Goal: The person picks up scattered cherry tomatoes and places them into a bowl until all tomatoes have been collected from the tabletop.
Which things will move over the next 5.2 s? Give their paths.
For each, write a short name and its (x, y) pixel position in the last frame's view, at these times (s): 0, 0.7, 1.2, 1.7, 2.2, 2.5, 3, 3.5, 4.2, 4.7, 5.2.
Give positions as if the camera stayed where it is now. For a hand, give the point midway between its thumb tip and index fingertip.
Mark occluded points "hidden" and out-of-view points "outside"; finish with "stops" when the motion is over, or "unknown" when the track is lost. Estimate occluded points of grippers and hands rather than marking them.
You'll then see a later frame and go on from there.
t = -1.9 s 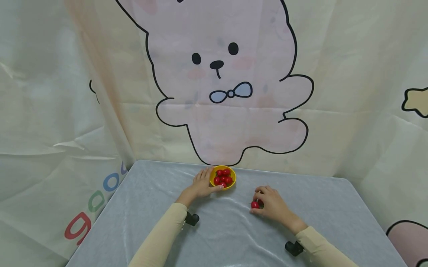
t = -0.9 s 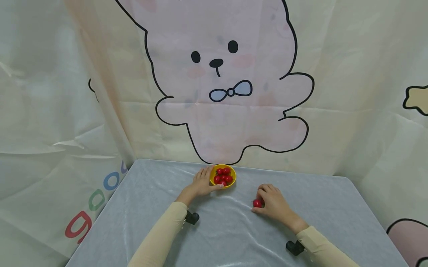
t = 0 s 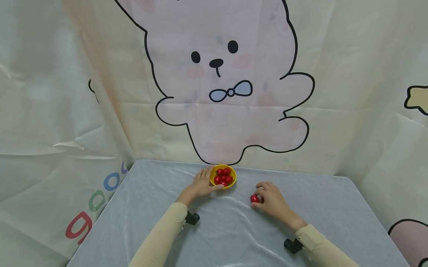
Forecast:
red cherry tomato: (255, 199) (248, 190) (237, 180) (226, 174) (224, 175) stops
right hand: (255, 202) (249, 194) (239, 184) (227, 178) (223, 178) (222, 177) (223, 177) (232, 174) (251, 178) (262, 185) (265, 188)

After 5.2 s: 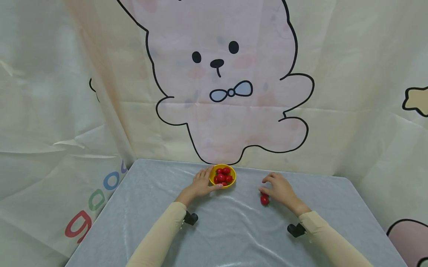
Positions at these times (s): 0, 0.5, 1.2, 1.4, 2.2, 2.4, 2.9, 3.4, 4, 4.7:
red cherry tomato: (264, 195) (264, 195) (264, 193) (264, 192) (262, 183) (261, 182) (253, 179) (240, 175) (228, 170) (218, 171)
right hand: (265, 188) (267, 193) (268, 197) (267, 196) (265, 187) (264, 187) (256, 183) (242, 178) (231, 173) (217, 172)

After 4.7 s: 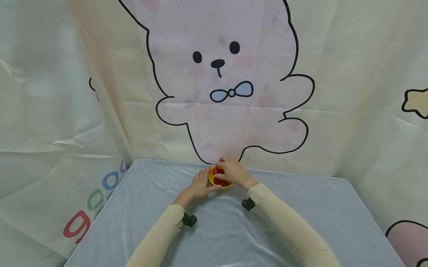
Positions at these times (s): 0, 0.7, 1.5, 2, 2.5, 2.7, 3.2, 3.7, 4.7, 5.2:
red cherry tomato: (267, 203) (267, 203) (267, 203) (267, 203) (267, 203) (267, 203) (267, 203) (267, 202) (264, 194) (259, 194)
right hand: (217, 173) (216, 170) (235, 171) (256, 183) (263, 197) (265, 200) (269, 204) (269, 206) (268, 198) (261, 197)

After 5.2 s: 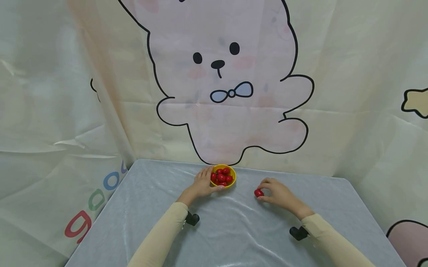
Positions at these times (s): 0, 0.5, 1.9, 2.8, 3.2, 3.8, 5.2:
red cherry tomato: (259, 194) (253, 189) (243, 181) (234, 179) (228, 178) stops
right hand: (261, 197) (255, 192) (245, 184) (236, 181) (230, 181) (224, 181) (224, 184)

